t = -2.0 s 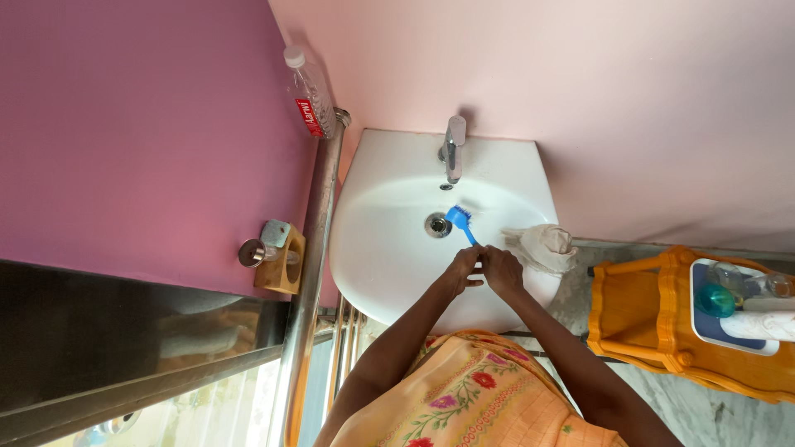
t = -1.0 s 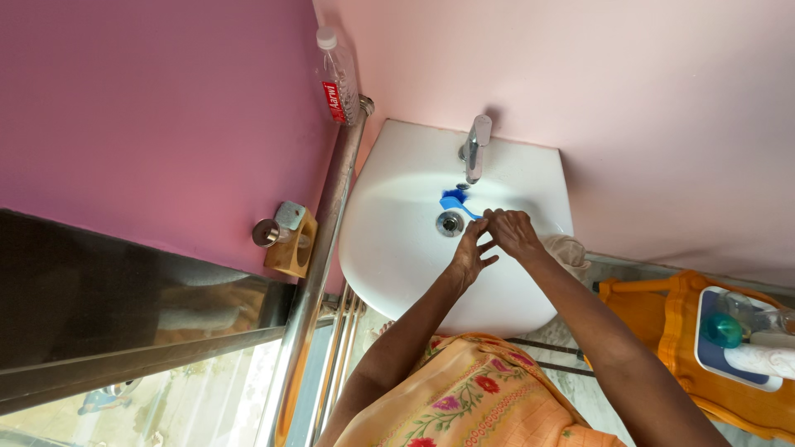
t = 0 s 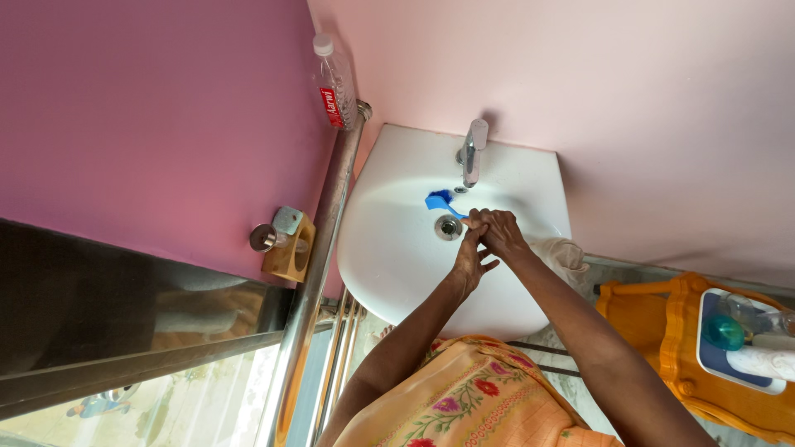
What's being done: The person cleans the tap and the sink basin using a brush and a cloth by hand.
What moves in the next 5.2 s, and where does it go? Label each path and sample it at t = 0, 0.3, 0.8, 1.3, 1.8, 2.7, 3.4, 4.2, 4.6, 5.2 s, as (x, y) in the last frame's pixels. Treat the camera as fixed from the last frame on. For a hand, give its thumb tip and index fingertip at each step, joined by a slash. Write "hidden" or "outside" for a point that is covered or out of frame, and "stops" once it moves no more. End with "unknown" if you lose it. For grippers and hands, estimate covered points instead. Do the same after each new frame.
blue scrubbing brush: (447, 207) (479, 217) (507, 191) (519, 204) (538, 218) (506, 188) (531, 174) (507, 190) (511, 191) (515, 206)
left hand: (484, 226)/(481, 224) (479, 227)/(486, 229) (491, 234)/(494, 237) (533, 247)/(514, 224) (546, 261)/(530, 234) (519, 245)/(497, 227) (495, 234)/(473, 224) (498, 245)/(484, 236) (473, 238)/(461, 231) (483, 254)/(478, 245)
right hand: (469, 222)/(482, 222) (496, 231)/(512, 236) (527, 207)/(539, 228) (526, 227)/(515, 249) (538, 241)/(520, 253) (515, 208)/(506, 233) (534, 191)/(522, 213) (513, 215)/(503, 239) (510, 212)/(497, 236) (514, 227)/(499, 248)

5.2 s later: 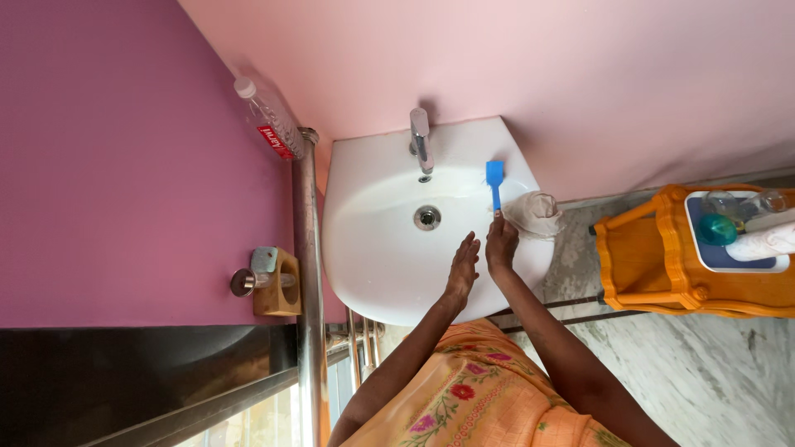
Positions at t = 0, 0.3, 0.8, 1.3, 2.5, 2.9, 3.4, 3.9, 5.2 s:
blue scrubbing brush: (496, 187) (522, 194) (532, 203) (500, 202) (477, 236) (461, 243) (467, 235) (477, 241) (456, 262)
left hand: (477, 242)/(472, 235) (501, 253)/(486, 233) (526, 252)/(514, 235) (519, 248)/(505, 233) (498, 241)/(497, 241) (484, 243)/(481, 241) (488, 237)/(490, 229) (496, 244)/(498, 242) (491, 284)/(482, 267)
right hand: (500, 208)/(492, 232) (523, 217)/(511, 239) (534, 229)/(523, 245) (513, 225)/(504, 245) (501, 249)/(496, 235) (493, 252)/(483, 237) (497, 238)/(490, 228) (511, 252)/(505, 240) (478, 297)/(480, 278)

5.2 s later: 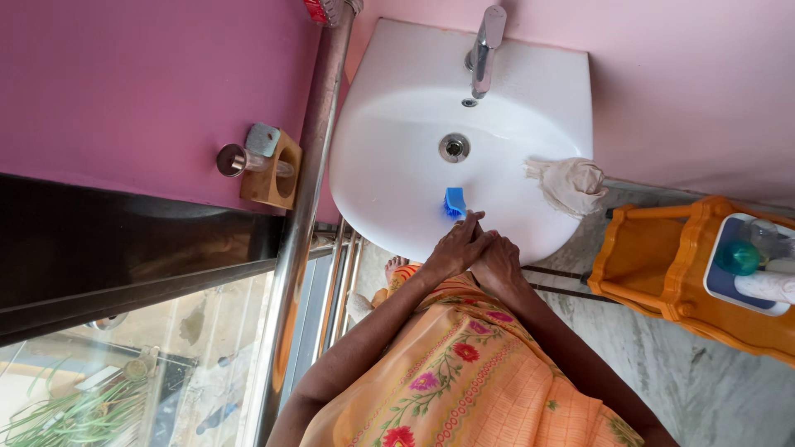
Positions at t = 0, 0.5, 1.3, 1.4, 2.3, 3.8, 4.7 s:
blue scrubbing brush: (457, 206) (442, 213) (452, 209) (450, 194) (447, 202) (413, 174) (413, 186)
left hand: (486, 240)/(482, 219) (465, 252)/(469, 249) (471, 242)/(472, 237) (468, 226)/(470, 222) (477, 245)/(473, 235) (449, 202)/(435, 203) (452, 212)/(433, 221)
right hand: (468, 248)/(476, 229) (459, 264)/(463, 266) (452, 258)/(467, 259) (459, 238)/(464, 245) (448, 246)/(457, 224) (419, 217)/(427, 215) (418, 226)/(433, 226)

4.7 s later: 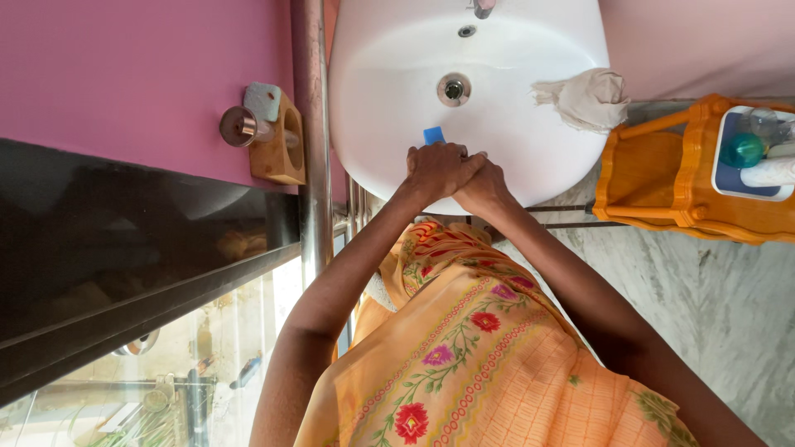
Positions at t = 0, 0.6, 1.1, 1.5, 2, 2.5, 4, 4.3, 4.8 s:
blue scrubbing brush: (435, 138) (466, 150) (506, 152) (502, 164) (499, 159) (497, 153) (457, 132) (454, 152) (436, 151)
left hand: (484, 157)/(461, 172) (513, 175)/(489, 182) (545, 183)/(526, 183) (535, 196)/(523, 196) (526, 185)/(514, 192) (518, 179)/(508, 187) (487, 160)/(471, 162) (491, 183)/(473, 186) (492, 176)/(462, 190)
right hand: (445, 179)/(459, 178) (471, 190)/(480, 192) (511, 192)/(514, 199) (506, 212)/(509, 207) (497, 204)/(501, 202) (505, 185)/(494, 179) (460, 179)/(468, 181) (456, 210)/(464, 203) (454, 201)/(460, 194)

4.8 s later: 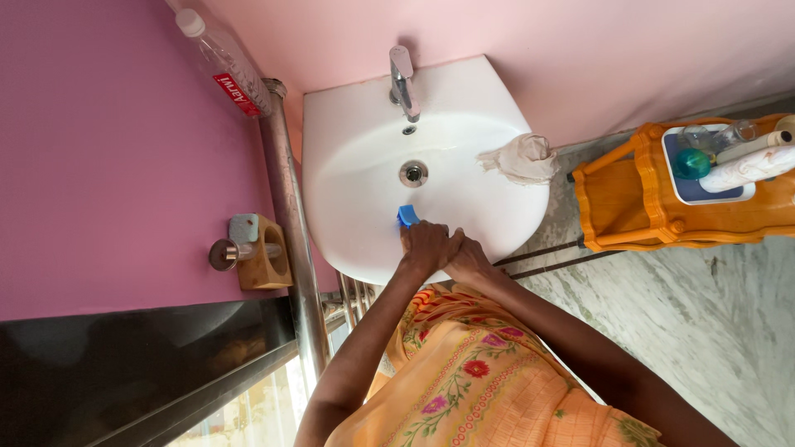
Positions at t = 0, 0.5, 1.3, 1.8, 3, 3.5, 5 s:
blue scrubbing brush: (409, 219) (396, 215) (397, 226) (376, 212) (381, 215) (383, 212) (392, 221)
left hand: (461, 230)/(440, 248) (450, 225)/(428, 239) (452, 240)/(433, 250) (422, 219)/(411, 230) (431, 221)/(415, 232) (427, 219)/(416, 232) (452, 221)/(435, 243)
right hand: (438, 259)/(443, 251) (426, 251)/(432, 245) (433, 268)/(441, 262) (410, 245)/(416, 239) (416, 249)/(421, 237) (415, 244)/(418, 234) (437, 251)/(445, 241)

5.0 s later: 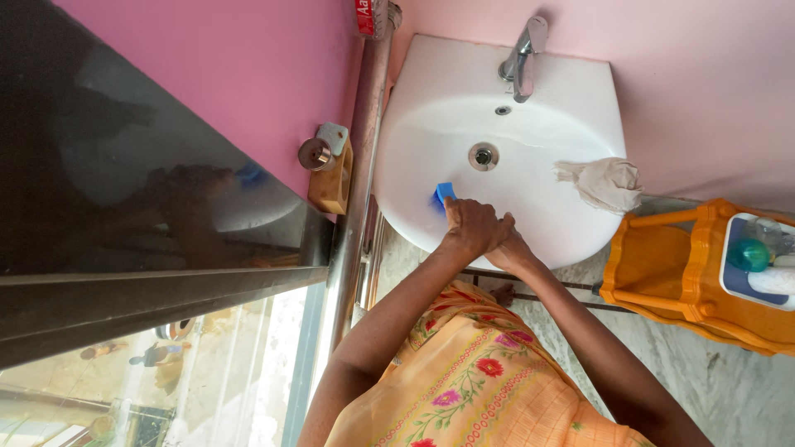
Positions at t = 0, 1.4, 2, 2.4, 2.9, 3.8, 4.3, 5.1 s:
blue scrubbing brush: (445, 196) (448, 204) (454, 201) (457, 202) (457, 202) (524, 217) (531, 221) (522, 225)
left hand: (508, 216)/(480, 231) (523, 218)/(496, 233) (518, 214)/(500, 225) (506, 222)/(489, 229) (498, 230)/(494, 216) (603, 257)/(588, 230) (588, 276)/(564, 243) (603, 275)/(566, 258)
right hand: (475, 241)/(483, 235) (492, 246)/(500, 240) (488, 238)/(499, 238) (479, 248)/(488, 242) (483, 241)/(489, 238) (545, 260)/(548, 247) (541, 266)/(549, 232) (529, 274)/(539, 251)

